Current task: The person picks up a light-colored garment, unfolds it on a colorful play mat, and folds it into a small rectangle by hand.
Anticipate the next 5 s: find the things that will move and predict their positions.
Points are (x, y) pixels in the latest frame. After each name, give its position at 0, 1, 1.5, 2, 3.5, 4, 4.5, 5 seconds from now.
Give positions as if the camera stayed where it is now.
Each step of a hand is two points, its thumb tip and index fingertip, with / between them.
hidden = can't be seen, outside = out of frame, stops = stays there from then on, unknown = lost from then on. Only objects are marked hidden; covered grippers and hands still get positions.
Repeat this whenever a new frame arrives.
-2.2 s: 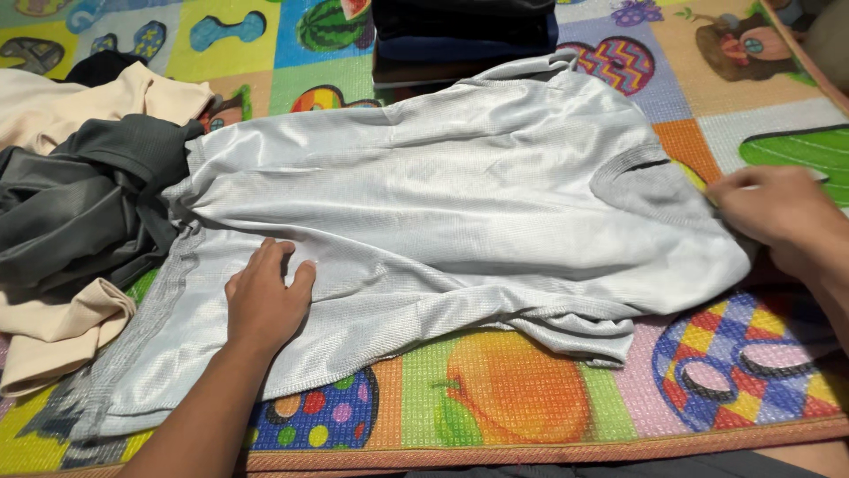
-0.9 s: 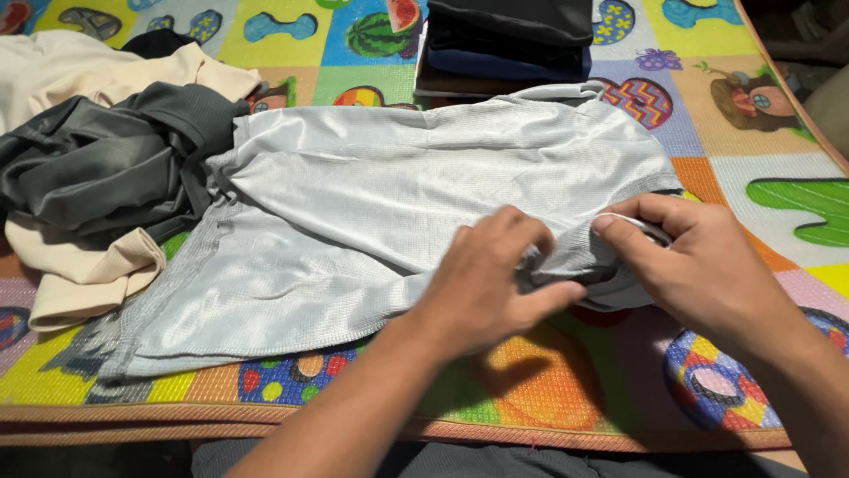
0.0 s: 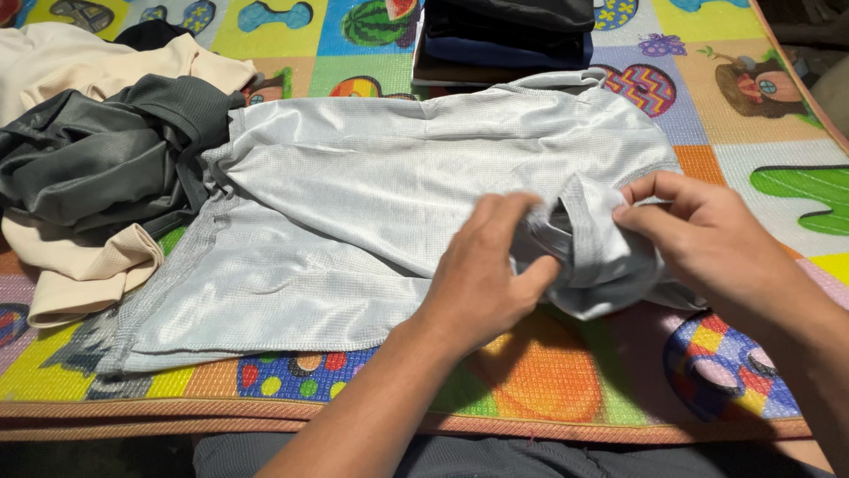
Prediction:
light gray shiny T-shirt: (414, 219) (422, 236) (439, 237) (441, 234) (435, 197) (435, 181) (433, 195) (441, 208)
left hand: (546, 265)/(535, 206) (518, 294)/(534, 327) (320, 230)/(293, 202) (292, 242)/(265, 215) (324, 204)/(305, 174) (251, 215)/(247, 200) (186, 262)/(171, 265) (183, 288)/(164, 286)
right hand: (621, 216)/(613, 219) (608, 243)/(613, 276) (547, 219)/(556, 186) (545, 256)/(559, 221) (550, 240)/(545, 191) (530, 228)/(538, 185) (550, 292)/(554, 260) (571, 320)/(603, 322)

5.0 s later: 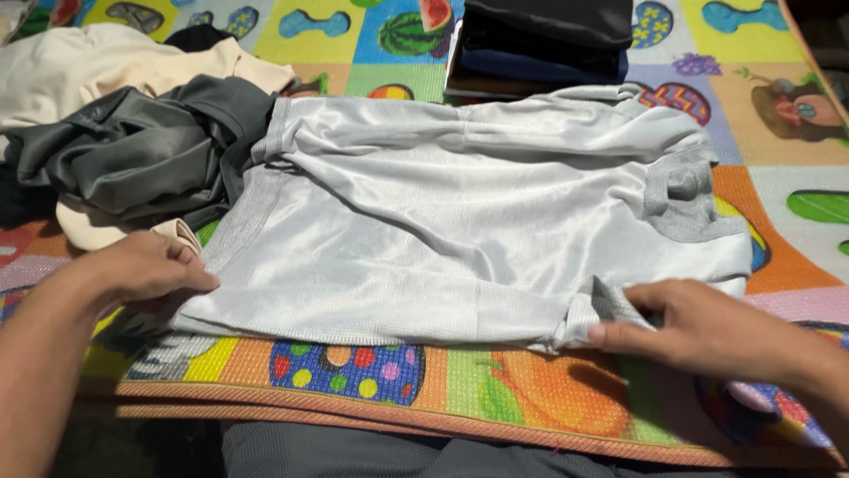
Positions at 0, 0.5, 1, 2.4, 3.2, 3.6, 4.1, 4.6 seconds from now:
light gray shiny T-shirt: (471, 219) (462, 214) (462, 217) (455, 212) (454, 206) (463, 205) (465, 226) (457, 231)
left hand: (214, 284)/(195, 281) (283, 191)/(253, 189) (269, 211)/(253, 222) (265, 161)/(245, 155) (237, 147)/(240, 158) (238, 212)/(217, 198) (240, 271)/(217, 236) (619, 303)/(596, 304)
right hand: (601, 338)/(632, 342) (584, 256)/(591, 229) (671, 218)/(678, 206) (638, 219)/(656, 205) (652, 208)/(661, 202) (626, 223)/(655, 182) (636, 348)/(644, 313) (621, 267)/(610, 272)

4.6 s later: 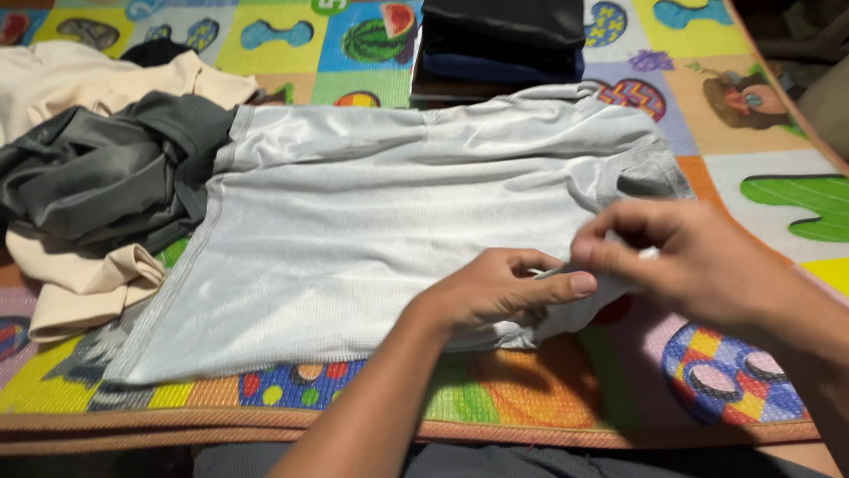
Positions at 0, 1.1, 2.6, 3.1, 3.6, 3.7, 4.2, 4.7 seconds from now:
left hand: (582, 287)/(567, 291) (557, 278)/(539, 271) (515, 270)/(521, 284) (525, 299)/(517, 296) (478, 274)/(493, 275) (473, 270)/(490, 267) (485, 269)/(497, 269) (508, 296)/(510, 300)
right hand: (583, 252)/(575, 258) (600, 266)/(598, 238) (615, 186)/(610, 202) (615, 213)/(608, 209) (612, 239)/(604, 249) (621, 252)/(619, 267) (623, 261)/(648, 278) (646, 292)/(655, 289)

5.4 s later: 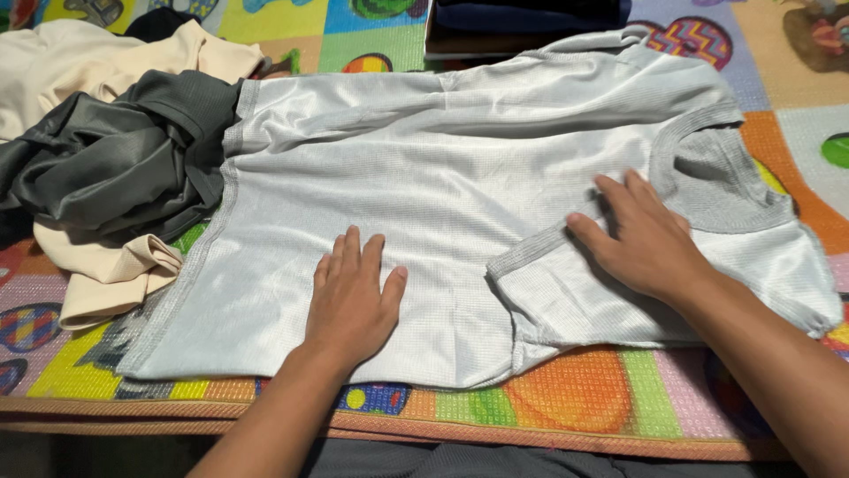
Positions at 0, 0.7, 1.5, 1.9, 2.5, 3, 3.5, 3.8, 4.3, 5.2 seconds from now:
light gray shiny T-shirt: (458, 223) (457, 216) (451, 222) (446, 211) (446, 223) (442, 211) (446, 196) (445, 195) (448, 189) (440, 188)
left hand: (402, 266)/(373, 225) (381, 187)/(359, 147) (467, 383)/(440, 346) (426, 340)/(425, 320) (301, 333)/(305, 336) (252, 270)/(239, 264) (221, 235)/(198, 223) (220, 223)/(199, 216) (207, 219)/(185, 208) (182, 225)/(178, 255)
right hand: (571, 222)/(600, 177) (575, 229)/(601, 184) (587, 285)/(592, 233) (612, 328)/(589, 277) (648, 344)/(629, 337) (626, 260)/(614, 240) (541, 256)/(552, 234) (550, 250)/(564, 235) (559, 232)/(573, 221) (534, 263)/(538, 229)

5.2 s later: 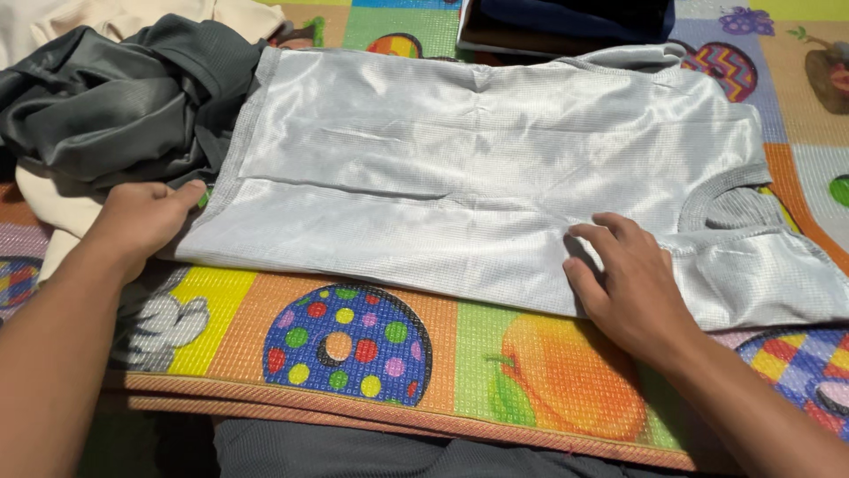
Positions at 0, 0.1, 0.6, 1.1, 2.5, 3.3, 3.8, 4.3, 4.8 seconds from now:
light gray shiny T-shirt: (480, 179) (481, 182) (483, 182) (478, 191) (489, 211) (495, 202) (490, 198) (492, 197) (481, 202)
left hand: (203, 185)/(194, 216) (209, 194)/(192, 223) (216, 176)/(202, 178) (230, 214)/(203, 167) (664, 290)/(610, 266) (710, 269)/(651, 276) (609, 226)/(580, 227) (467, 227)/(464, 201) (376, 208)/(364, 180)
right hand: (571, 267)/(576, 233) (568, 289)/(576, 245) (566, 306)/(560, 287) (575, 310)/(571, 313) (729, 273)/(718, 240) (722, 238)/(719, 255) (730, 228)/(756, 220) (592, 289)/(589, 234) (671, 283)/(696, 240)

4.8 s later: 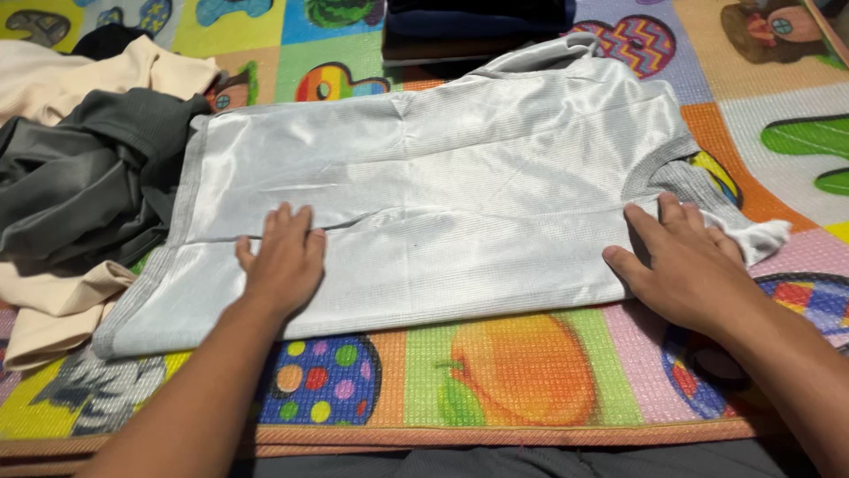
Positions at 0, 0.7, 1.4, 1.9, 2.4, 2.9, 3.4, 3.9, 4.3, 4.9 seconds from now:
light gray shiny T-shirt: (424, 207) (412, 213) (412, 218) (409, 263) (413, 250) (429, 257) (449, 259) (448, 265) (414, 256) (404, 266)
left hand: (319, 233)/(306, 207) (275, 270)/(257, 240) (286, 321)/(277, 325) (263, 283)/(274, 270) (297, 243)/(295, 223) (526, 162)/(542, 123) (588, 108)/(576, 61) (504, 83)/(498, 91) (500, 216)/(483, 241) (525, 234)/(515, 253)
right hand: (612, 256)/(633, 209) (516, 276)/(526, 228) (550, 313)/(552, 295) (510, 319)/(514, 316) (598, 207)/(587, 209) (603, 200)/(610, 192) (609, 198)/(633, 168) (609, 203)/(653, 177) (611, 201)/(615, 191) (630, 223)/(616, 216)

